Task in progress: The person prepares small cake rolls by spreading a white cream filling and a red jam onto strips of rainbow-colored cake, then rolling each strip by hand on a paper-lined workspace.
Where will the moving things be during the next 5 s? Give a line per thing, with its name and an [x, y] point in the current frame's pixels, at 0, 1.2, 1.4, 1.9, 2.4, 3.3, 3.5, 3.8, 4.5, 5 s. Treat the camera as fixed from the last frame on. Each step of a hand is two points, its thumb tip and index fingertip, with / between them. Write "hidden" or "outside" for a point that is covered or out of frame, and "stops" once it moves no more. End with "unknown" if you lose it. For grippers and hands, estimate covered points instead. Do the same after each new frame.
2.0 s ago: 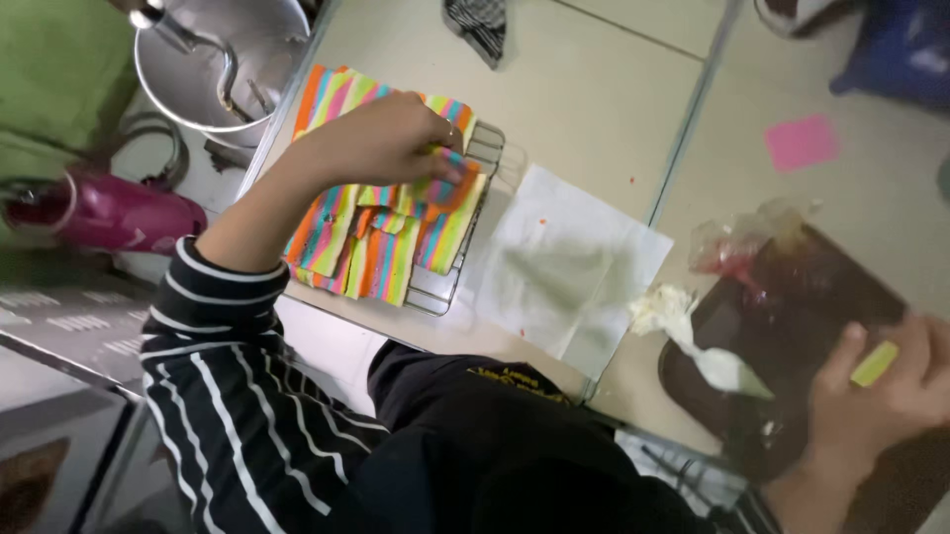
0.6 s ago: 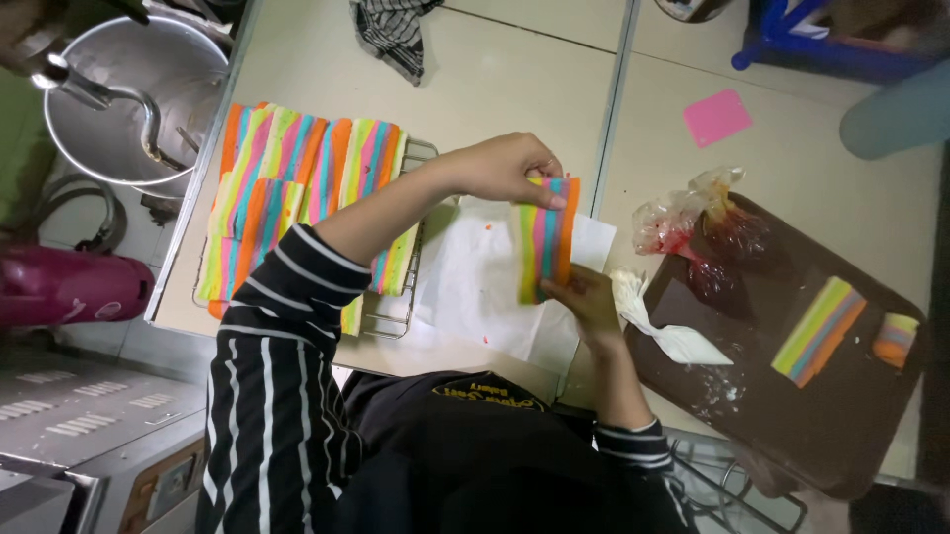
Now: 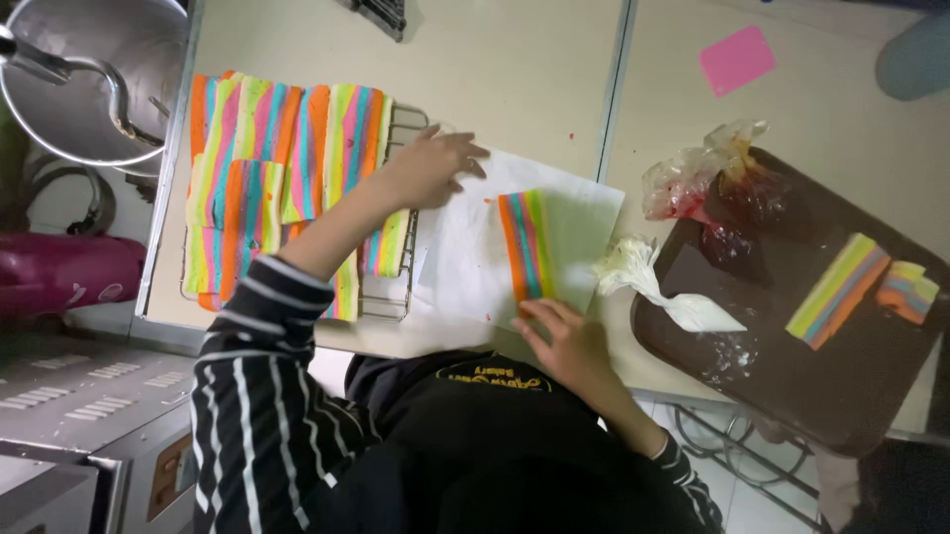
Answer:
small rainbow cake roll: [907, 292] [919, 285] [925, 289] [940, 296] [945, 291] [939, 283] [937, 282] [935, 281] [939, 284] [940, 288]
left hand: [456, 189]/[482, 181] [498, 278]/[511, 263] [501, 275]/[515, 260] [504, 275]/[517, 259] [500, 276]/[514, 260] [498, 275]/[512, 257] [497, 276]/[510, 258] [498, 275]/[509, 256] [499, 273]/[510, 257] [505, 277]/[518, 259]
right hand: [518, 325]/[522, 304] [913, 283]/[921, 285] [933, 294]/outside [944, 285]/outside [938, 296]/outside [929, 286]/outside [927, 282]/[946, 291] [920, 287]/[941, 292] [940, 283]/outside [942, 294]/[948, 298]

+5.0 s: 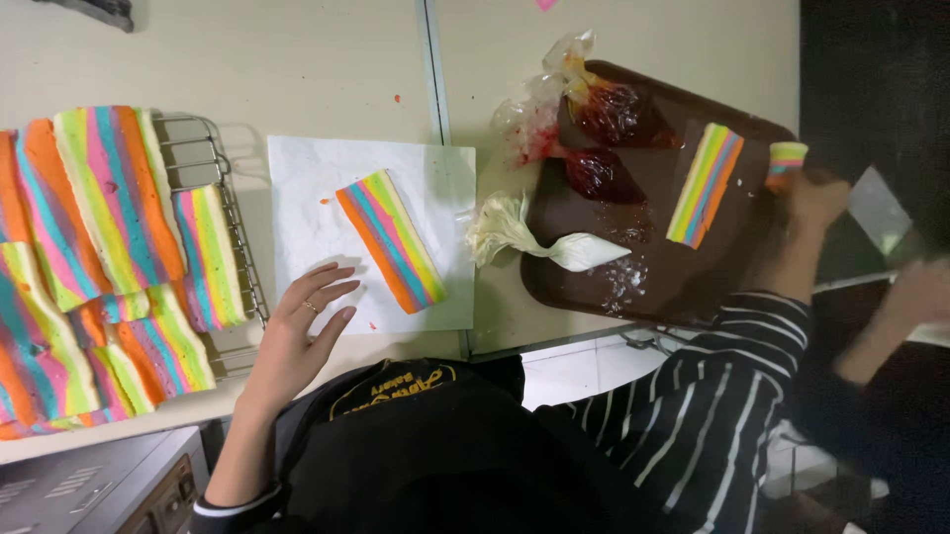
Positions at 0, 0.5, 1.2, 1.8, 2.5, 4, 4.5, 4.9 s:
small rainbow cake roll: [785, 165] [770, 152] [365, 244] [370, 264] [372, 267] [368, 248] [365, 238] [355, 236]
left hand: [348, 310]/[357, 285] [351, 313]/[357, 291] [316, 303]/[310, 282] [337, 306]/[332, 282] [369, 317]/[360, 305] [370, 278]/[356, 244] [363, 264]/[355, 238] [343, 243]/[327, 213]
right hand: [789, 169]/[795, 170] [755, 155]/[765, 164] [384, 274]/[375, 245] [396, 308]/[380, 289] [397, 310]/[387, 300] [396, 267]/[382, 249] [387, 251]/[369, 234] [376, 242]/[360, 226]

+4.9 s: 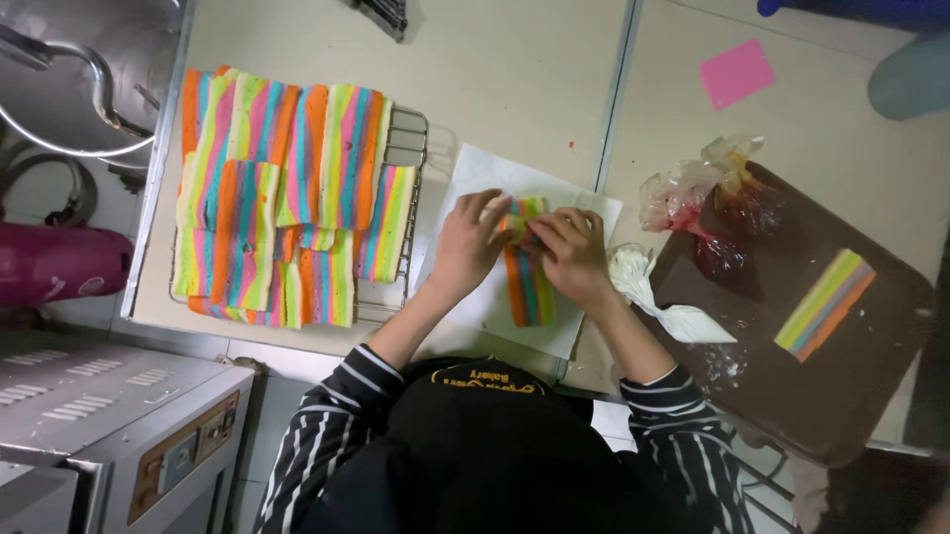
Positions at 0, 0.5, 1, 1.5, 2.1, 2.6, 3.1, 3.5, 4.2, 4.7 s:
small rainbow cake roll: [521, 231] [523, 229] [524, 256] [681, 283] [924, 305] [926, 306] hidden hidden hidden hidden
white cream piping bag: [671, 319] [671, 319] [671, 319] [671, 319] [671, 319] [671, 319] [671, 319] [671, 319] [776, 359] [599, 319]
left hand: [508, 234]/[509, 205] [503, 266]/[511, 254] [514, 264]/[512, 256] [556, 300]/[560, 275] [492, 247]/[496, 232] [485, 245]/[491, 232] [474, 250]/[479, 234] [518, 292]/[529, 262] [496, 334]/[511, 313] [496, 345]/[506, 330]
right hand: [534, 243]/[530, 224] [523, 249]/[526, 220] [520, 276]/[524, 246] [683, 295]/[682, 285] [914, 305]/[929, 310] [921, 310]/outside [924, 310]/[926, 314] [883, 330]/[930, 339] [822, 385]/[858, 350] [638, 310]/[582, 330]

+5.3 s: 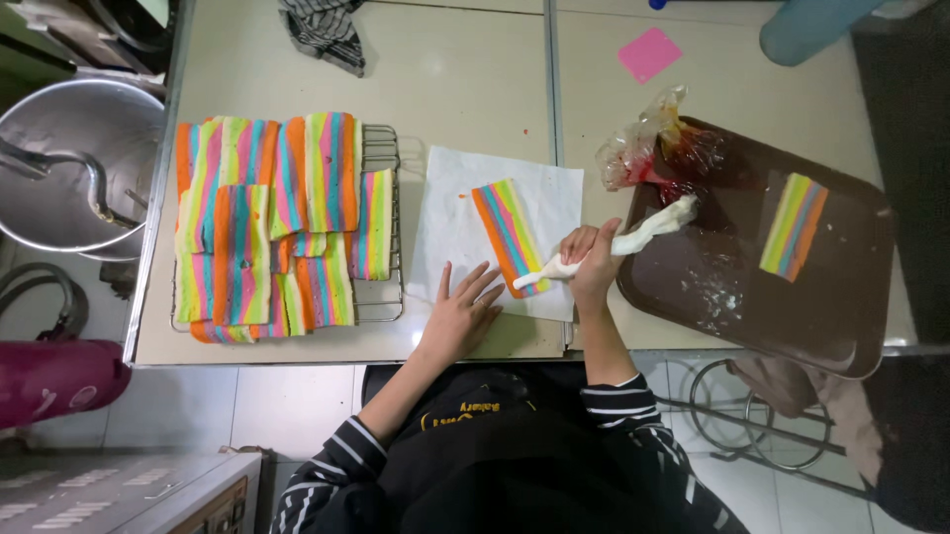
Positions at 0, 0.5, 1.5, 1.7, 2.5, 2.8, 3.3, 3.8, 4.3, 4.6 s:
white cream piping bag: [594, 254] [598, 229] [651, 257] stops
red jam piping bag: [668, 188] [668, 188] [708, 166] [808, 194] [594, 253] [586, 251] [588, 250] [597, 247] [648, 226] [753, 176]
left hand: [498, 307]/[504, 288] [499, 304]/[505, 286] [494, 294]/[501, 279] [496, 293]/[503, 278] [495, 293]/[500, 279] [492, 295]/[496, 279] [492, 295]/[494, 271] [492, 293]/[495, 270] [502, 289]/[500, 268] [518, 287]/[509, 279]
right hand: [622, 223]/[582, 262] [602, 202]/[573, 242] [691, 166]/[698, 163] [871, 171]/[810, 171] [650, 221]/[597, 251] [638, 217]/[587, 252] [642, 215]/[592, 254] [656, 216]/[606, 254] [709, 190]/[639, 218] [737, 172]/[738, 159]

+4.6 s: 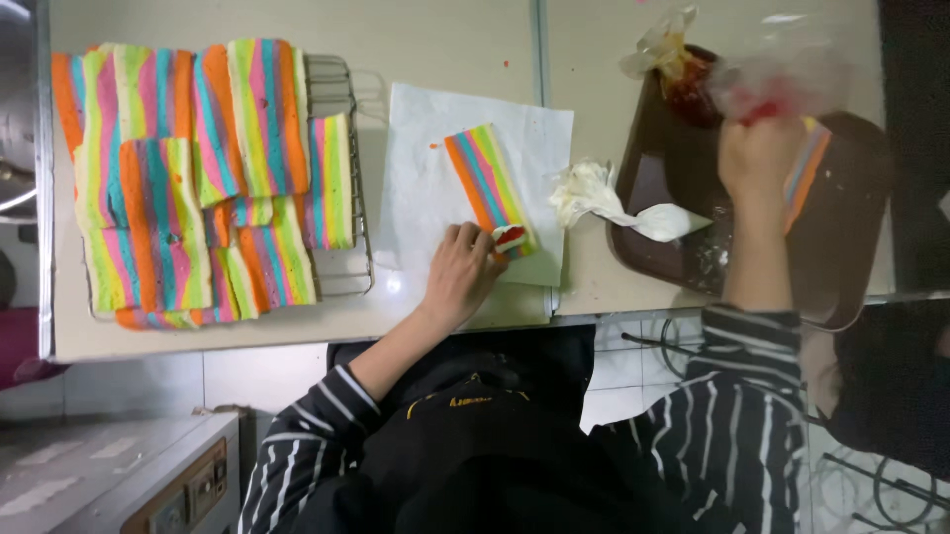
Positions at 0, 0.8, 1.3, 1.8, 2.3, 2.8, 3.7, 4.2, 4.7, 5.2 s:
red jam piping bag: [762, 126] [682, 157] stops
left hand: [497, 256]/[486, 249] [510, 263]/[501, 257] [505, 258]/[500, 255] [500, 258]/[495, 254] [487, 218]/[478, 216] [476, 208]/[475, 210] [492, 237]/[486, 209] [489, 230]/[482, 204] [486, 219]/[480, 204] [487, 220]/[481, 193]
right hand: [744, 122]/[747, 105] [516, 253]/[533, 245] [521, 254]/[525, 246] [528, 239]/[525, 240] [504, 211]/[510, 206] [499, 224]/[493, 216] [511, 221]/[493, 209] [502, 215]/[490, 200] [505, 215]/[487, 190] [492, 215]/[486, 197]

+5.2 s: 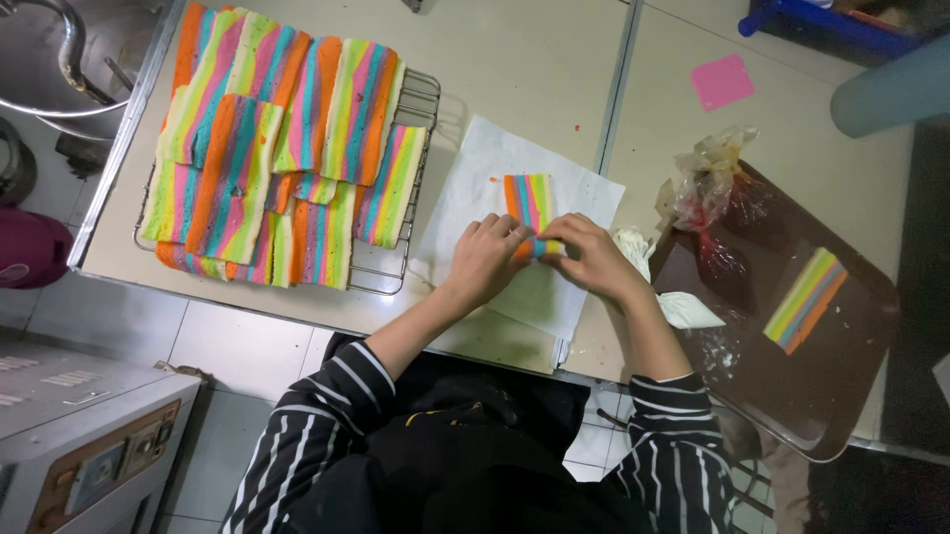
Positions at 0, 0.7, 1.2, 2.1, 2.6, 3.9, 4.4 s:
rainbow cake strip: [531, 221] [531, 215] [528, 208] [527, 200] [529, 196] [524, 196] [593, 233]
left hand: [526, 261]/[528, 235] [522, 246]/[517, 225] [522, 244]/[522, 205] [521, 226]/[516, 204] [519, 219]/[509, 195] [520, 218]/[504, 206] [570, 259]/[571, 236]
right hand: [538, 259]/[537, 241] [539, 244]/[530, 222] [542, 232]/[531, 214] [541, 218]/[529, 194] [539, 216]/[531, 186] [519, 214]/[529, 188] [587, 250]/[597, 226]

